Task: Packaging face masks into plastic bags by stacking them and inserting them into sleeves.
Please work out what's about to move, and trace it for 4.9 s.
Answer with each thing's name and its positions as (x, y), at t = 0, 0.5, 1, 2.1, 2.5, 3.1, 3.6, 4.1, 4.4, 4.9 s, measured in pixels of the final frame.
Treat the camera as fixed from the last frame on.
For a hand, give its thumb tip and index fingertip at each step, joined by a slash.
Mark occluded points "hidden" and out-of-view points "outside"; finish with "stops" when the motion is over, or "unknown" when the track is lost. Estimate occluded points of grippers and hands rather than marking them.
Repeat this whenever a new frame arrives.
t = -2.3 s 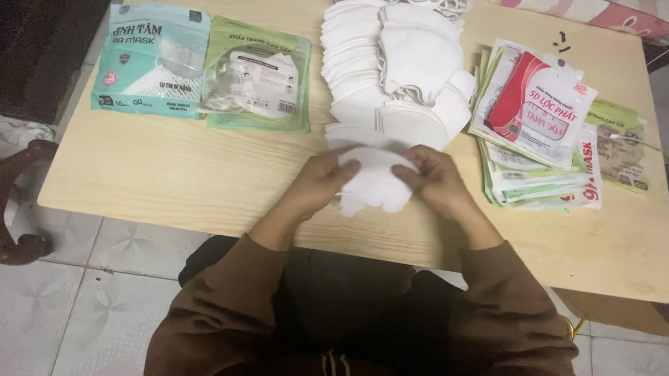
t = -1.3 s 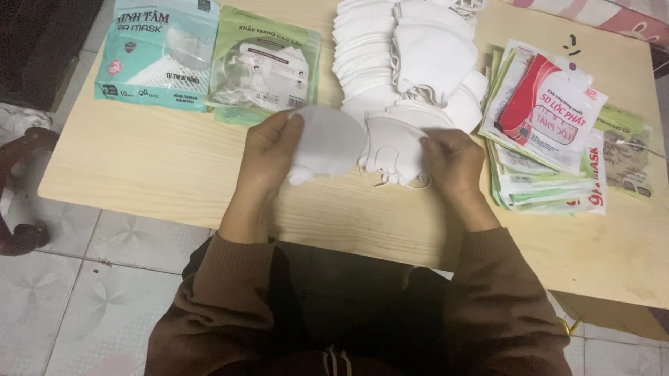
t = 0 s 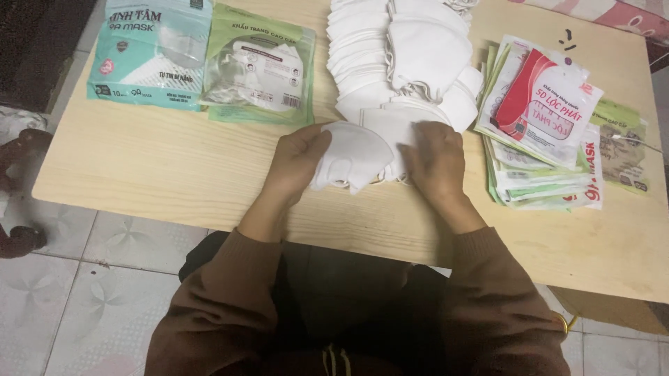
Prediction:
stack of white face masks: (351, 157) (343, 152) (354, 162) (341, 154) (357, 163) (360, 166) (354, 162) (361, 164) stops
white folded face mask: (397, 138) (434, 111) (368, 163) hidden hidden hidden hidden hidden hidden hidden
white folded face mask: hidden hidden hidden (409, 134) (370, 163) (365, 166) hidden hidden hidden hidden
white folded face mask: hidden hidden hidden hidden (417, 123) (409, 132) (415, 128) (384, 165) (369, 165) hidden
left hand: (329, 129)/(335, 125) (322, 127)/(327, 124) (334, 132)/(341, 127) (325, 129)/(331, 126) (336, 132)/(342, 130) (342, 135)/(344, 133) (334, 133)/(337, 127) (337, 134)/(340, 127) stops
right hand: (408, 146)/(415, 125) (467, 119)/(474, 118) (394, 152)/(396, 151) (435, 128)/(438, 126) (386, 148)/(388, 148) (419, 135)/(430, 117) (427, 135)/(440, 126) (398, 154)/(401, 150) (376, 151)/(379, 150) (378, 150)/(379, 149)

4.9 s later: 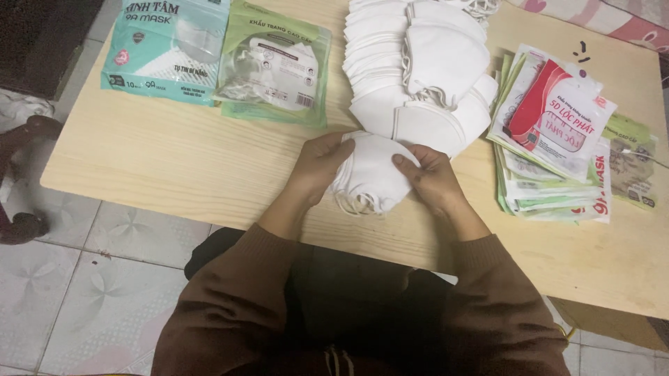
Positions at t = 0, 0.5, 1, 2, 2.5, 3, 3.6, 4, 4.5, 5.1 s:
white folded face mask: hidden hidden (429, 126) (420, 134) (440, 128) (388, 175) hidden hidden hidden hidden
white folded face mask: hidden hidden hidden hidden hidden (428, 125) (421, 132) (444, 126) (395, 172) hidden
left hand: (355, 138)/(358, 133) (353, 138)/(355, 130) (353, 135)/(356, 131) (355, 153)/(370, 147) (349, 149)/(362, 141) (366, 140)/(370, 142) (364, 142)/(365, 143) (358, 138)/(358, 137) (358, 133)/(361, 135) (364, 140)/(363, 140)
right hand: (391, 154)/(391, 153) (413, 146)/(410, 143) (398, 152)/(394, 153) (434, 145)/(452, 125) (475, 124)/(486, 124) (408, 159)/(414, 152) (429, 148)/(445, 130) (469, 129)/(477, 126) (407, 162)/(411, 162) (438, 144)/(456, 125)

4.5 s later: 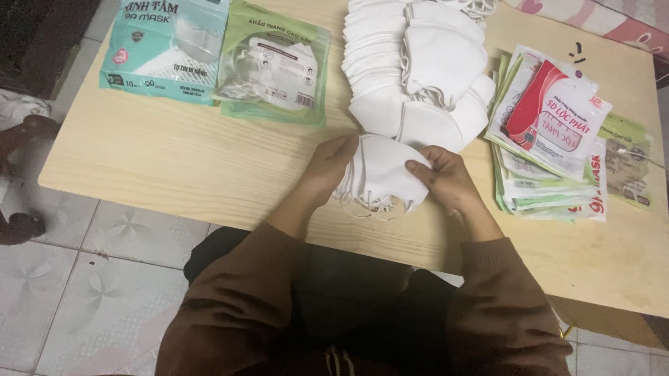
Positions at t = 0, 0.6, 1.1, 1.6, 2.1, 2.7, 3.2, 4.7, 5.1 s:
stack of white face masks: (380, 171) (378, 174) (378, 174) (377, 170) (386, 172) (382, 174) (374, 172) (369, 161) (367, 162)
white folded face mask: (431, 127) (423, 132) (424, 132) (452, 126) (394, 169) hidden hidden hidden hidden
white folded face mask: hidden hidden hidden hidden (428, 125) (423, 129) (449, 123) (371, 157) hidden
left hand: (357, 131)/(360, 133) (362, 139)/(362, 139) (358, 142)/(357, 136) (356, 136)/(359, 132) (362, 138)/(366, 137) (362, 143)/(366, 144) (359, 139)/(355, 138) (341, 130)/(351, 126) (343, 131)/(351, 125)
right hand: (405, 160)/(409, 161) (436, 143)/(453, 124) (431, 147)/(452, 130) (474, 131)/(482, 130) (404, 155)/(410, 159) (431, 148)/(459, 116) (478, 124)/(483, 123) (458, 57)/(489, 40) (474, 58)/(485, 52)

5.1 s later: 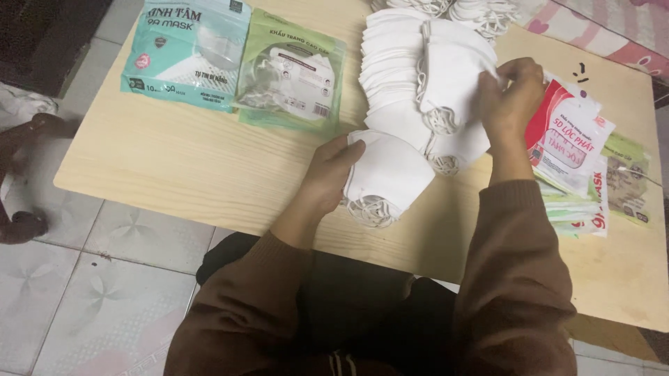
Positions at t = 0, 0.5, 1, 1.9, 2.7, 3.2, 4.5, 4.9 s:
stack of white face masks: (385, 174) (396, 195) (395, 197) (398, 192) (396, 196) (395, 196) (402, 199) (394, 197)
small bunch of white face masks: (457, 78) (458, 164) (452, 164) (462, 157) stops
left hand: (362, 144)/(369, 138) (379, 161)/(382, 157) (387, 164)/(377, 157) (382, 155)/(375, 150) (380, 167)/(378, 150) (374, 172)/(388, 168) (393, 162)/(391, 159) (380, 164)/(383, 157)
right hand: (489, 77)/(501, 72) (482, 149)/(494, 149) (459, 160)/(474, 150) (416, 180)/(426, 165) (456, 168)/(480, 141) (456, 168)/(479, 145) (457, 161)/(473, 141) (458, 169)/(476, 145)

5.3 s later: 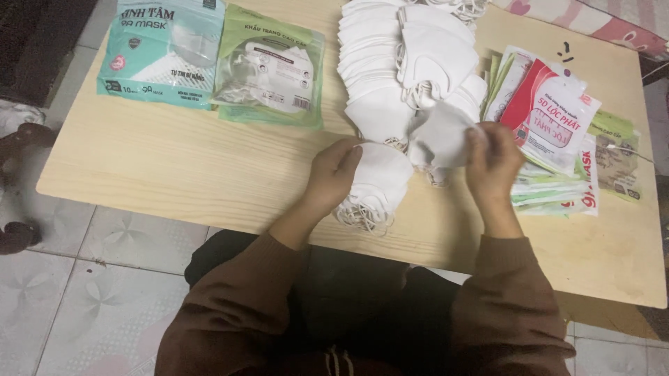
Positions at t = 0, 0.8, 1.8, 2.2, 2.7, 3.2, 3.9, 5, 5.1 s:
stack of white face masks: (376, 183) (378, 189) (372, 186) (371, 186) (365, 188) (377, 183) (386, 185) (378, 180) (403, 152)
small bunch of white face masks: (433, 141) (433, 141) (430, 143) (437, 151) (428, 173) (390, 174) (396, 178) hidden hidden
white folded face mask: (443, 136) (390, 181) hidden hidden hidden hidden hidden hidden hidden
left hand: (358, 143)/(362, 139) (367, 149)/(375, 147) (356, 146)/(359, 144) (354, 146)/(359, 143) (354, 149)/(358, 145) (355, 146)/(361, 144) (355, 154)/(362, 141) (270, 114)/(274, 107) (274, 115)/(277, 108)
right hand: (473, 131)/(478, 128) (402, 163)/(403, 158) (436, 159)/(455, 136) (447, 151)/(461, 137) (446, 159)/(456, 142) (401, 166)/(407, 155) (408, 161)/(410, 159) (383, 183)/(398, 146) (411, 162)/(432, 132)

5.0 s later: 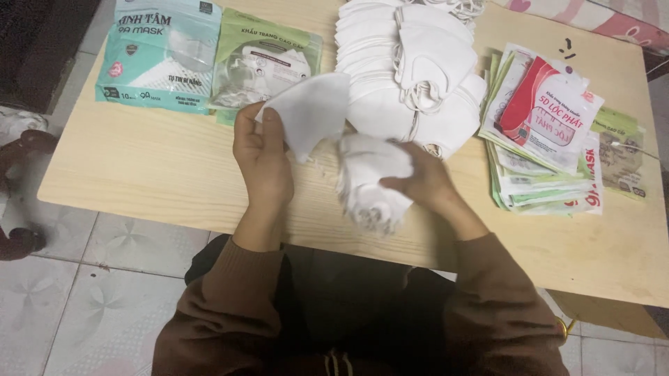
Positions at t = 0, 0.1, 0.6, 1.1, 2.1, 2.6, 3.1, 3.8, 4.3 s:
stack of white face masks: (374, 180) (398, 151) (427, 135) (428, 130) stops
white folded face mask: (309, 111) (315, 117) (379, 182) (374, 182) (361, 178) (375, 186) (374, 180) (371, 175) (362, 179)
white folded face mask: hidden hidden hidden (433, 131) (390, 189) (383, 185) hidden hidden hidden
white folded face mask: hidden hidden hidden hidden hidden hidden (429, 134) (441, 138) (385, 184)
left hand: (266, 116)/(270, 108) (271, 117)/(273, 109) (359, 152)/(368, 146) (360, 154)/(360, 149) (356, 144)/(360, 141) (365, 153)/(367, 149) (357, 149)/(363, 152) (348, 146)/(355, 152) (354, 145)/(357, 144)
right hand: (382, 182)/(396, 145) (410, 161)/(431, 131) (435, 148)/(458, 114) (433, 149)/(454, 113) (393, 162)/(397, 160) (394, 161)/(396, 158) (427, 154)/(448, 126) (464, 132)/(473, 130) (388, 162)/(393, 163)

